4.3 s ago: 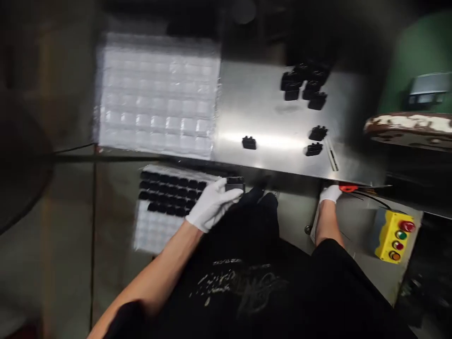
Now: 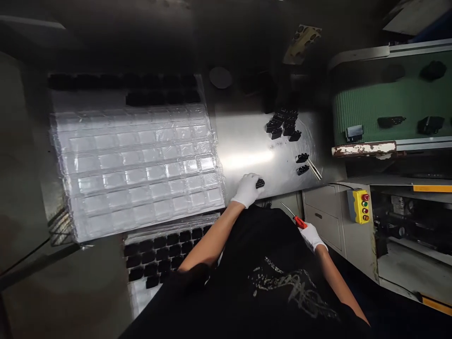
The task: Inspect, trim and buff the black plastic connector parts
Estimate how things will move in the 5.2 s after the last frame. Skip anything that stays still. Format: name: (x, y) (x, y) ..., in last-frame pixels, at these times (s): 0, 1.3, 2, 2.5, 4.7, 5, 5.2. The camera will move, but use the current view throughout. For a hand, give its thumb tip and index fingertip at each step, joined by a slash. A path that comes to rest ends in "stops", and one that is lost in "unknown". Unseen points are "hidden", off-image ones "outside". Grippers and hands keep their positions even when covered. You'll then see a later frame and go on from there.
orange air blow gun: hidden hidden (316, 223) (343, 188) (330, 186) stops
black plastic connector: (259, 184) (262, 243) (240, 281) (267, 266) hidden hidden hidden
left hand: (262, 188)/(261, 180) (268, 251)/(264, 241) (232, 287)/(241, 298) (257, 278)/(271, 270) unknown

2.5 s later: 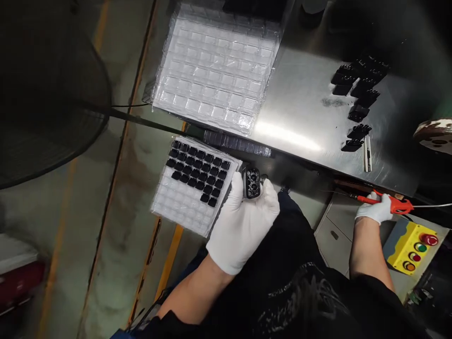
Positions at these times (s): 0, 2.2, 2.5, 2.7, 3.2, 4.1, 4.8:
orange air blow gun: (397, 205) (376, 198) stops
black plastic connector: (359, 112) (359, 112) (360, 115) (357, 111) (398, 138) (409, 146) (374, 98)
black plastic connector: hidden hidden hidden hidden outside (451, 44) (346, 15)
right hand: (382, 199)/(388, 199) (294, 190)/(292, 189) (363, 113)/(369, 114) (355, 110)/(357, 111) outside outside/(448, 99) (374, 59)/outside

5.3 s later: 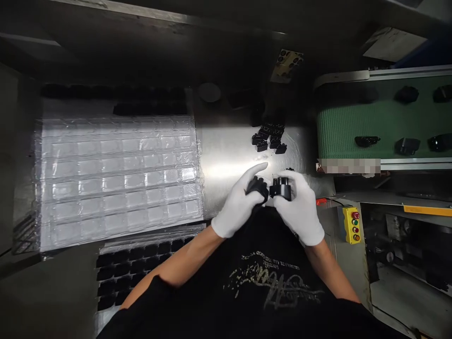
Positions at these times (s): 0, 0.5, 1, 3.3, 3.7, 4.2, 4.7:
silver utility knife: (301, 186) (301, 186) (301, 186) (301, 186) (303, 179) (291, 204) (281, 187)
black plastic connector: (281, 189) (285, 184) (283, 192) (285, 167) stops
black plastic connector: (257, 189) (253, 183) (253, 195) (248, 179) (263, 183) (267, 200) (260, 195)
left hand: (264, 195)/(269, 169) (257, 174)/(266, 184) (258, 208)/(262, 188) (264, 187)/(256, 177) (278, 192)/(267, 184) (280, 209)/(275, 198) (268, 204)/(272, 181)
right hand: (277, 193)/(277, 176) (280, 184)/(275, 181) (285, 196)/(281, 182) (294, 169)/(291, 168) (303, 183)/(303, 182) (297, 211)/(289, 206) (265, 191)/(264, 192)

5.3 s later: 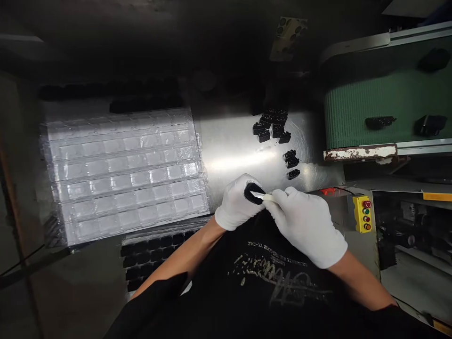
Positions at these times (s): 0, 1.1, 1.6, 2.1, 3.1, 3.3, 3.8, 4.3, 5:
silver utility knife: (267, 198) (284, 201) (317, 188) (326, 189) (377, 192) (368, 216) (367, 237) (388, 233) (345, 233)
black plastic connector: (254, 193) (270, 195) (282, 176) (279, 174) stops
black plastic connector: (380, 122) (380, 122) (380, 122) (374, 137) (351, 189) (339, 203) (338, 203) (338, 207) (318, 205)
black plastic connector: (385, 68) (385, 68) (385, 68) (385, 68) (328, 189) (310, 204) (318, 200) (295, 195) (298, 204)
left hand: (266, 191)/(257, 192) (272, 201)/(271, 197) (282, 184)/(278, 181) (305, 151)/(294, 144) (341, 204)/(328, 176) (326, 215)/(312, 187) (319, 206)/(339, 177) (310, 206)/(315, 167) (305, 202)/(316, 169)
right hand: (269, 200)/(279, 207) (276, 199)/(279, 214) (313, 191)/(310, 195) unknown

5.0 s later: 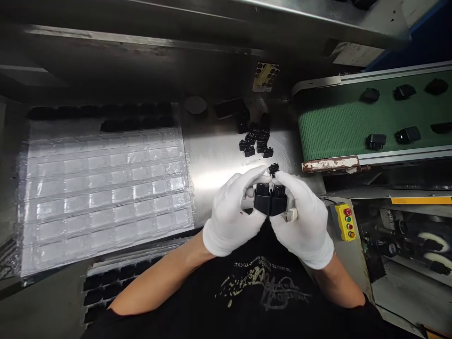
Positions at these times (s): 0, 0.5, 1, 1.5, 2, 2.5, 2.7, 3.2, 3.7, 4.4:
silver utility knife: (290, 216) (285, 204) (284, 212) (292, 218) (275, 156) (274, 156) (279, 156) (254, 199) (249, 208) (275, 216)
black plastic connector: (278, 201) (280, 203) (275, 216) (284, 219) (272, 159) (270, 161) stops
black plastic connector: (262, 200) (241, 209) (245, 211) (242, 194) (244, 187) (245, 188) (243, 184) (245, 202) (245, 207) (266, 210)
left hand: (272, 201)/(271, 170) (250, 198)/(248, 211) (251, 230)/(254, 209) (248, 208)/(256, 190) (254, 192)/(257, 180) (253, 194)/(257, 184) (251, 190)/(253, 178) (254, 206)/(250, 190) (256, 207)/(247, 200) (263, 214)/(264, 209)
right hand: (269, 202)/(268, 175) (287, 192)/(277, 195) (273, 212)/(270, 206) (281, 218)/(279, 212) (272, 160)/(269, 155) (275, 161)/(269, 158) (273, 159)/(271, 162) (259, 199)/(271, 207) (248, 209)/(263, 220) (267, 213)/(279, 228)

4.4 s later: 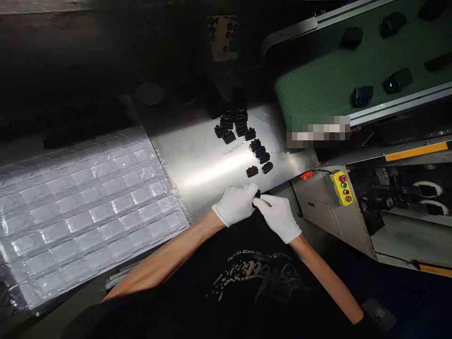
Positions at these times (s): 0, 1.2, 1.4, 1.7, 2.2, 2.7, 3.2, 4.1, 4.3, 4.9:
silver utility knife: (264, 202) (386, 89) (369, 83) (353, 119) (361, 134) (258, 188) (241, 193) (281, 183) (281, 190) (246, 213)
black plastic connector: (256, 196) (251, 165) (251, 165) (251, 165) hidden hidden hidden hidden hidden hidden
black plastic connector: (362, 95) (377, 95) (371, 101) (359, 112) (334, 136) (256, 180) (239, 175) (261, 185) (260, 187) (239, 194)
black plastic connector: (352, 38) (352, 38) (352, 38) (362, 26) (310, 132) (213, 192) (210, 179) (210, 193) (206, 195) (216, 199)
left hand: (253, 200)/(254, 195) (257, 154)/(252, 150) (315, 88)/(313, 77) (363, 47)/(369, 35) (336, 132)/(318, 113) (230, 201)/(203, 175) (225, 181)/(205, 143) (233, 194)/(182, 149) (229, 198)/(175, 153) (222, 195)/(192, 171)
right hand: (255, 200)/(270, 212) (376, 84)/(374, 103) (361, 83)/(363, 91) (354, 103)/(348, 99) (351, 132)/(352, 113) (233, 197)/(248, 164) (225, 187)/(217, 140) (240, 186)/(243, 158) (239, 190)/(240, 161) (225, 203)/(184, 186)

